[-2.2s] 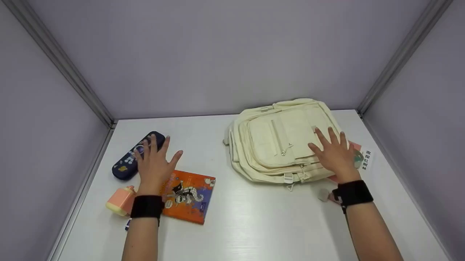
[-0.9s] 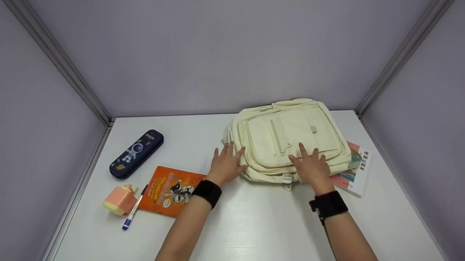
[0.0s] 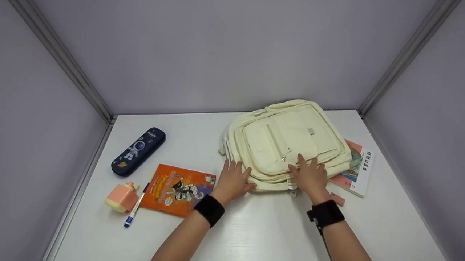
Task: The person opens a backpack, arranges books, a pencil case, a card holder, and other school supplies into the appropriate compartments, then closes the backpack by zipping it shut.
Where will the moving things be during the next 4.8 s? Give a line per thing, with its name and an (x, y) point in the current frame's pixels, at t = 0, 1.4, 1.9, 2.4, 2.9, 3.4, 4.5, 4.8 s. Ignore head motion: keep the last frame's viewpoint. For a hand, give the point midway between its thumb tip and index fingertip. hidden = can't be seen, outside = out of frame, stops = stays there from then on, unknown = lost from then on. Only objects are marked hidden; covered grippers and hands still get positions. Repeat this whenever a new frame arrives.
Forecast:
cream backpack: (285, 146) (264, 152) (264, 153) (264, 153) (262, 152) (256, 151) (252, 148) (252, 148)
left hand: (253, 174) (263, 204) (267, 200) (241, 164) (248, 177) (249, 182) (243, 175) (241, 173)
right hand: (295, 159) (284, 152) (281, 156) (271, 168) (274, 167) (272, 162) (271, 158) (285, 150)

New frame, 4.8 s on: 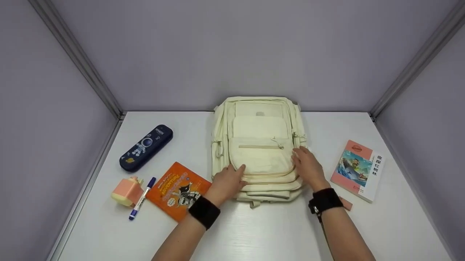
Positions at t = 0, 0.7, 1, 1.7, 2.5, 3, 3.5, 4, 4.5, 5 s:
right hand: (293, 152) (309, 149) (309, 152) (309, 153) (312, 149) (311, 151) (313, 157) (316, 156) (312, 151) (310, 150)

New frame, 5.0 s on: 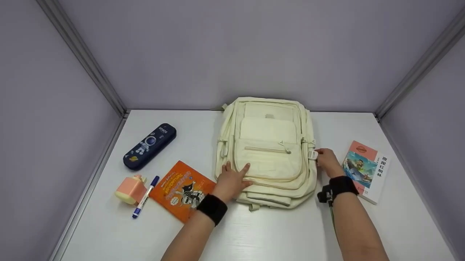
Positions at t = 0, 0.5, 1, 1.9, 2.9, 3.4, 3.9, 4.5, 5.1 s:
right hand: (314, 151) (310, 145) (313, 149) (314, 161) (317, 187) (312, 191) (308, 188) (302, 191) (295, 193)

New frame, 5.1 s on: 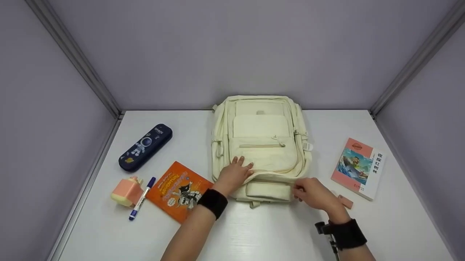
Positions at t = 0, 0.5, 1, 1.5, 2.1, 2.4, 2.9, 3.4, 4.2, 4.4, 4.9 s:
left hand: (254, 167) (253, 165) (255, 172) (277, 187) (274, 185) (274, 186) (270, 187) (262, 188) (246, 188) (242, 189) (236, 188)
right hand: (292, 191) (275, 193) (278, 192) (275, 191) (281, 183) stops

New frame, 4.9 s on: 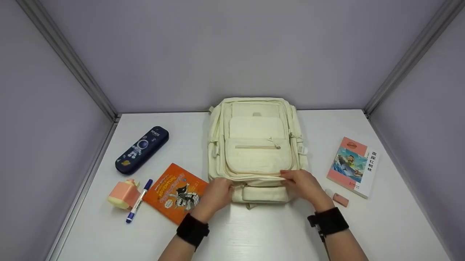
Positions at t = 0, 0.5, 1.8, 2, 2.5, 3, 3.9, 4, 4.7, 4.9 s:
left hand: (233, 189) (230, 183) (224, 184) (223, 183) (209, 177) (206, 168) (205, 152) (206, 151) (202, 154) (198, 163)
right hand: (279, 179) (280, 178) (245, 178) (245, 178) (249, 177) (250, 180) stops

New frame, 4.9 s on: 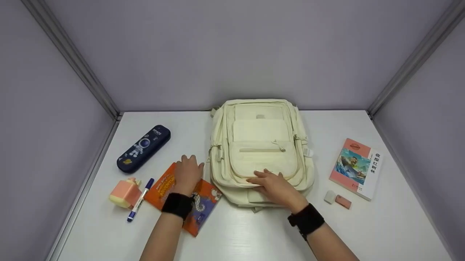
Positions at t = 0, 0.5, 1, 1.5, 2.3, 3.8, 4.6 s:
orange book: (183, 198) (183, 198) (187, 187) (188, 179) (189, 176) (190, 172) (186, 163)
left hand: (200, 162) (198, 184) (201, 185) (201, 180) (192, 176) (182, 184) (169, 170)

